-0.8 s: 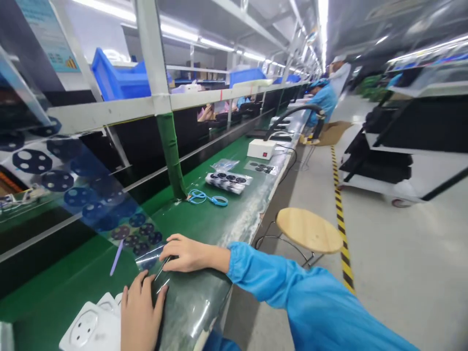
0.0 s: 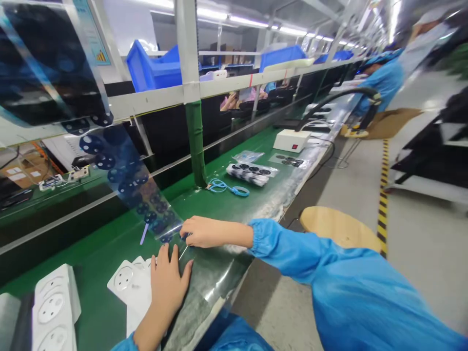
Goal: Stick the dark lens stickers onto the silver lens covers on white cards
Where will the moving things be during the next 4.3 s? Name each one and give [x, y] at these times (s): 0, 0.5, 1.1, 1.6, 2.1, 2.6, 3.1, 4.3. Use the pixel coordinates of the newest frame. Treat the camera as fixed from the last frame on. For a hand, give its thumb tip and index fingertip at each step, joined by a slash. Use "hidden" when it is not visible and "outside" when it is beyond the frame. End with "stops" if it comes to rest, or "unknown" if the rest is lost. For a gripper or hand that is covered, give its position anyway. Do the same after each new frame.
dark round lens sticker: [182, 244] [168, 251] [132, 275] [143, 278] [144, 279] [145, 278] [146, 278] [148, 281]
left hand: [186, 260]/[176, 248] [194, 278]/[185, 256] [151, 317]/[156, 299] [156, 312]/[158, 295] [153, 314]/[159, 297] [158, 318]/[160, 297] stops
right hand: [192, 243]/[193, 249] [169, 242]/[172, 243] [131, 268]/[130, 263] [143, 272]/[148, 259] [142, 271]/[145, 260] [139, 270]/[146, 260] [140, 271]/[146, 261] [139, 273]/[147, 267]

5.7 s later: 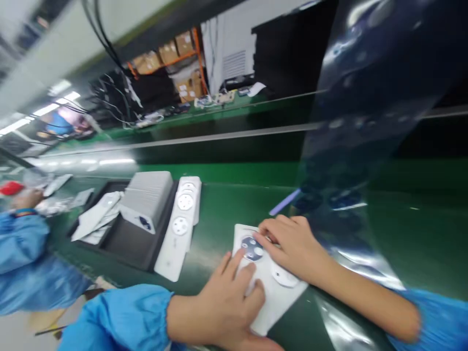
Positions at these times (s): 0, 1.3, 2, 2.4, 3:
dark round lens sticker: [252, 248] [133, 238] [143, 231] [141, 227] hidden
white card with silver lens cover: [249, 275] [118, 241] [134, 227] [134, 225] hidden
left hand: outside/[260, 290] [121, 238]/[118, 235] [139, 211]/[130, 192] [139, 204]/[133, 188] [163, 225]/[161, 200]

